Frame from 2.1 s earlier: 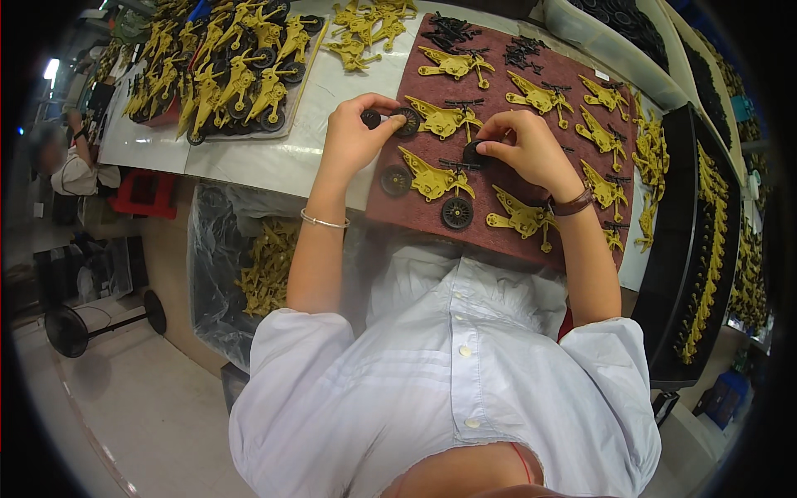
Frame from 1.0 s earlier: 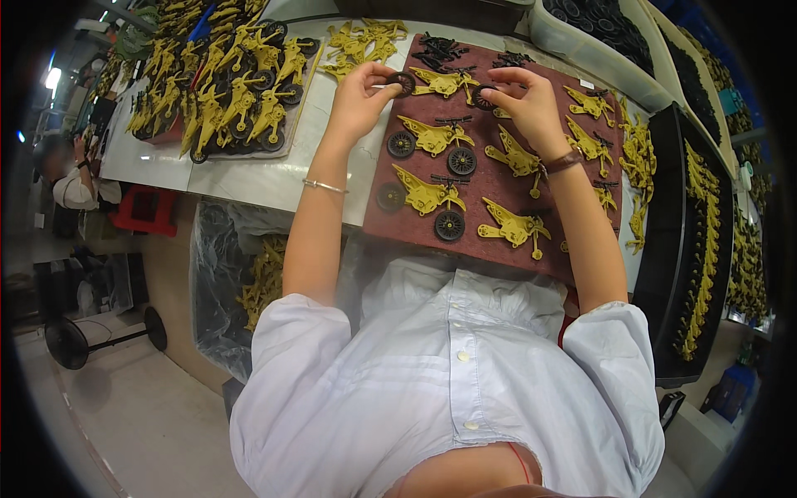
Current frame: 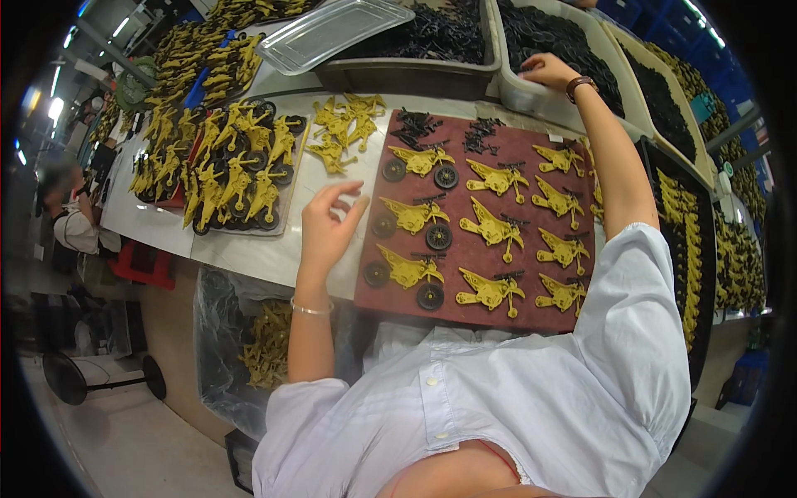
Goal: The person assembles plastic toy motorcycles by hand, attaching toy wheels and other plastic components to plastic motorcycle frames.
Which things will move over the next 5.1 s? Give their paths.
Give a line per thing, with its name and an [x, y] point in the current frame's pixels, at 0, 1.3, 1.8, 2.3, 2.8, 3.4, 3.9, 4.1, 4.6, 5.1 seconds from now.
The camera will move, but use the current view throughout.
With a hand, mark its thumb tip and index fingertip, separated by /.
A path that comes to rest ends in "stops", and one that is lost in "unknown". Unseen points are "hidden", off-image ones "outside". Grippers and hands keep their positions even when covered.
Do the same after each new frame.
black toy wheel: hidden hidden hidden hidden [526, 190] [517, 179] [466, 160] [460, 169] [508, 168] [519, 196]
handful of black toy wheels: hidden [532, 37] [486, 173] [487, 192] [449, 165] [454, 156] [419, 161] [403, 178] [399, 194] [395, 212]
left hand: [363, 203]/[359, 186] [369, 176]/[382, 157] [439, 148]/[480, 148] [482, 176]/[482, 175] [474, 172]/[469, 170] [477, 167]/[474, 167] [396, 148]/[418, 147] [380, 166]/[401, 165] [376, 184]/[396, 174] [372, 201]/[390, 189]
right hand: [520, 80]/[521, 70] [544, 41]/[544, 30] [487, 180]/[500, 152] [516, 185]/[519, 180] [531, 190]/[538, 186] [521, 185]/[527, 183] [471, 159]/[473, 160] [463, 166]/[469, 167] [515, 166]/[519, 167] [523, 189]/[528, 183]

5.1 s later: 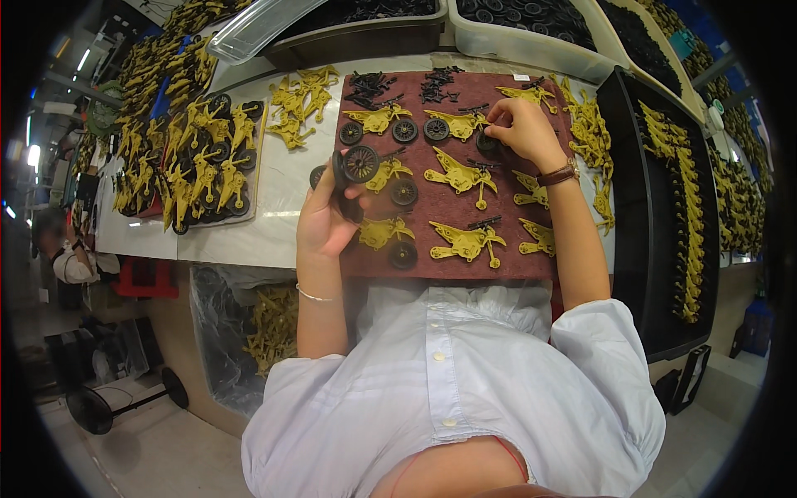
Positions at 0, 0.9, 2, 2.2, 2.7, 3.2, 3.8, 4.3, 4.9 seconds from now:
black toy wheel: hidden hidden hidden hidden hidden [461, 187] [483, 203] stops
black toy wheel: hidden hidden hidden hidden hidden [429, 215] [430, 255] [431, 252] [437, 251]
handful of black toy wheels: [350, 174] [344, 187] [364, 199] [372, 201] [377, 204] [386, 218] hidden hidden hidden
left hand: [325, 168]/[341, 153] [319, 180]/[333, 166] [346, 185]/[359, 177] [354, 186]/[368, 179] [363, 190]/[375, 182] [418, 211]/[419, 202] [430, 252]/[431, 239] stops
right hand: [491, 133]/[495, 126] [436, 131]/[435, 125] [432, 165]/[433, 145] [433, 166]/[438, 154] [431, 159]/[435, 151] [466, 186]/[463, 178] [482, 197]/[483, 183] [489, 253]/[490, 236] [481, 258]/[481, 243]

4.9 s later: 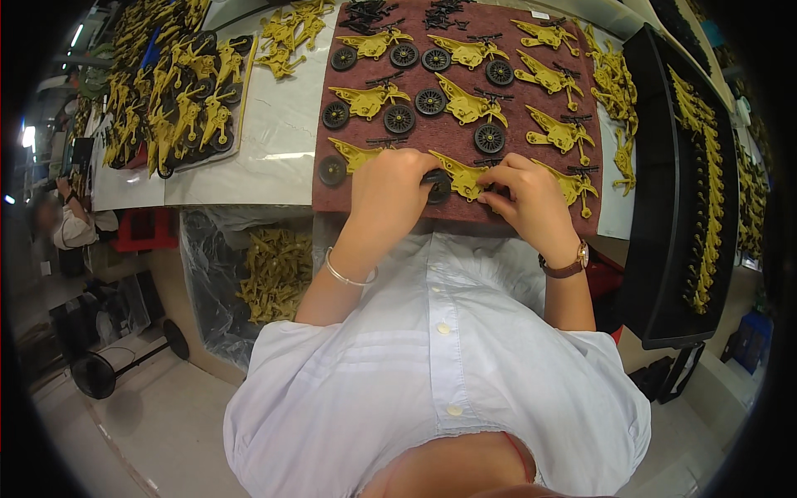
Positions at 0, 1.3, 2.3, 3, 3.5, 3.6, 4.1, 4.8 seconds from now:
black toy wheel: hidden [476, 195] [562, 197] [537, 192] stops
black toy wheel: hidden [470, 181] [594, 212] [586, 213] stops
left hand: [426, 183]/[434, 172] [474, 199]/[476, 144] [557, 206]/[571, 183] [529, 190]/[545, 171] [439, 158]/[440, 134] [401, 165]/[398, 141] [384, 174]/[377, 155] [389, 153]/[383, 133]
right hand: [486, 200]/[486, 183] [508, 210]/[519, 200] [600, 217]/[600, 202] [600, 203]/[607, 196] outside outside outside outside

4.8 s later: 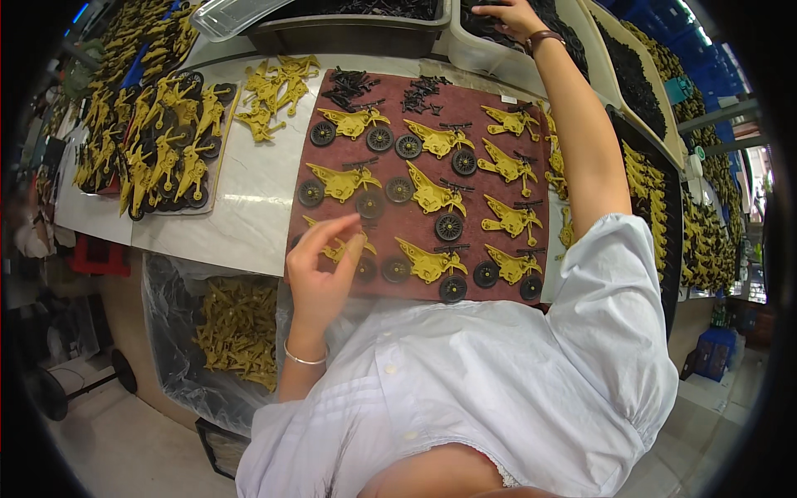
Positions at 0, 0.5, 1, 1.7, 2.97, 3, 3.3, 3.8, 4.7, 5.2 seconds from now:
black toy wheel: hidden hidden [507, 209] [492, 221] [484, 223] stops
handful of black toy wheels: [489, 17] [436, 156] [458, 216] [458, 195] [456, 209] [457, 209] [460, 212] [458, 216] [502, 247] [503, 273]
left hand: [358, 242]/[354, 223] [387, 120]/[427, 116] [469, 189]/[471, 184] [467, 194]/[461, 189] [467, 210]/[461, 201] [468, 211]/[462, 201] [473, 215]/[467, 206] [475, 218]/[471, 210] [516, 260]/[512, 248] [506, 280]/[506, 269]
right hand: [478, 10]/[480, 2] [428, 178]/[425, 130] [510, 203]/[519, 188] [490, 220]/[493, 207] [531, 227]/[532, 224] [531, 227]/[532, 224] [529, 230]/[529, 226] [522, 231]/[523, 226] [526, 271]/[530, 260] [530, 268]/[534, 264]

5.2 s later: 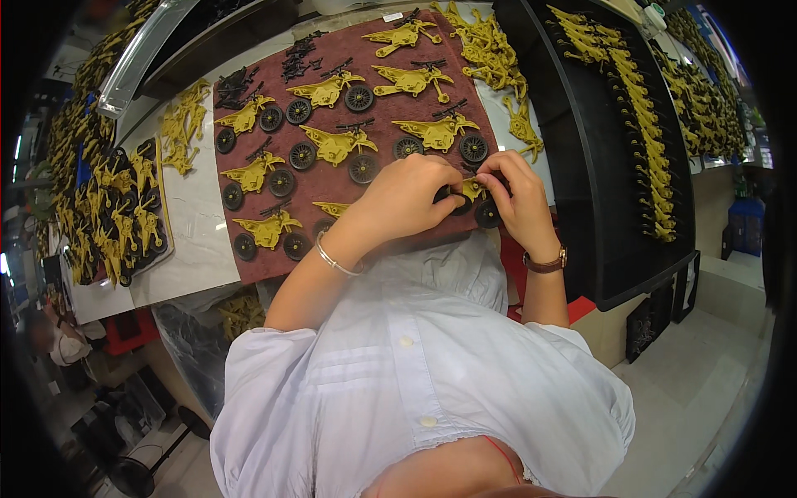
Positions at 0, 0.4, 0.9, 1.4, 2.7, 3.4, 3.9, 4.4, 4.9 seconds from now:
black toy wheel: hidden hidden hidden hidden [343, 126] [312, 124] [359, 100] [430, 47] [453, 88]
handful of black toy wheels: [448, 195] [453, 199] [454, 197] [454, 197] [338, 138] [312, 142] [347, 108] [354, 108] [346, 112]
left hand: [455, 202]/[452, 190] [459, 203]/[458, 191] [458, 200]/[459, 187] [458, 201]/[459, 188] [332, 102]/[351, 88] [307, 129]/[313, 96] [353, 119]/[351, 73] [358, 87]/[367, 57] [337, 89]/[354, 68]
right hand: [484, 179]/[487, 174] [487, 182]/[489, 175] [488, 202]/[482, 182] [481, 192]/[485, 172] [401, 80]/[399, 66] [424, 100]/[415, 66] [371, 103]/[363, 82] [438, 48]/[433, 35] [450, 63]/[452, 52]

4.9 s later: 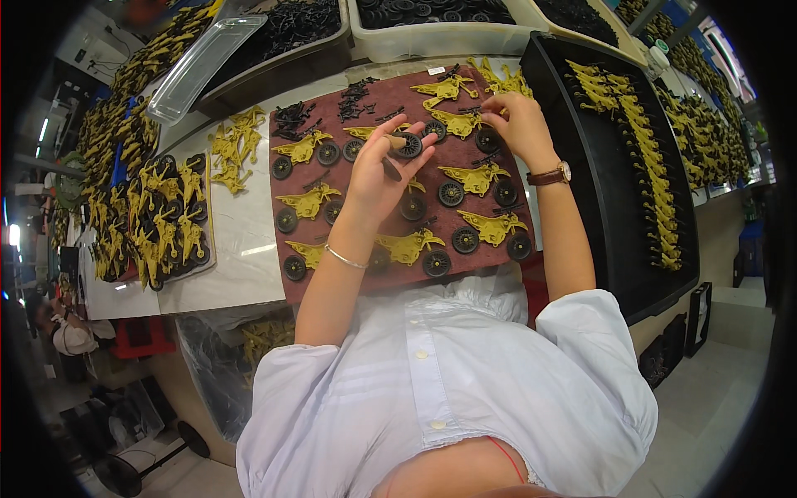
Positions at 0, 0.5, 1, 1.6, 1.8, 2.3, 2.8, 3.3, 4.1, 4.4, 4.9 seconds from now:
black toy wheel: [406, 146] [407, 132] [476, 85] [475, 94] stops
black toy wheel: hidden [390, 151] [394, 110] [397, 78] [404, 79] [405, 77] [420, 92] stops
left hand: [394, 136]/[406, 118] [385, 115]/[403, 101] [411, 91]/[411, 83] [405, 55]/[411, 68] [393, 55]/[413, 66] [396, 48]/[411, 58] [371, 4]/outside outside [274, 90]/[284, 80] [252, 167]/[260, 156] [243, 189]/[253, 178]
right hand: [485, 117]/[487, 107] [415, 136]/[410, 120] [476, 79]/[474, 74] [474, 89]/[472, 82] [469, 83]/[470, 76] [415, 90]/[417, 77] [429, 90]/[429, 81] [434, 87]/[437, 79] [343, 123]/[343, 97] [351, 115]/[353, 107] [363, 46]/[358, 56]

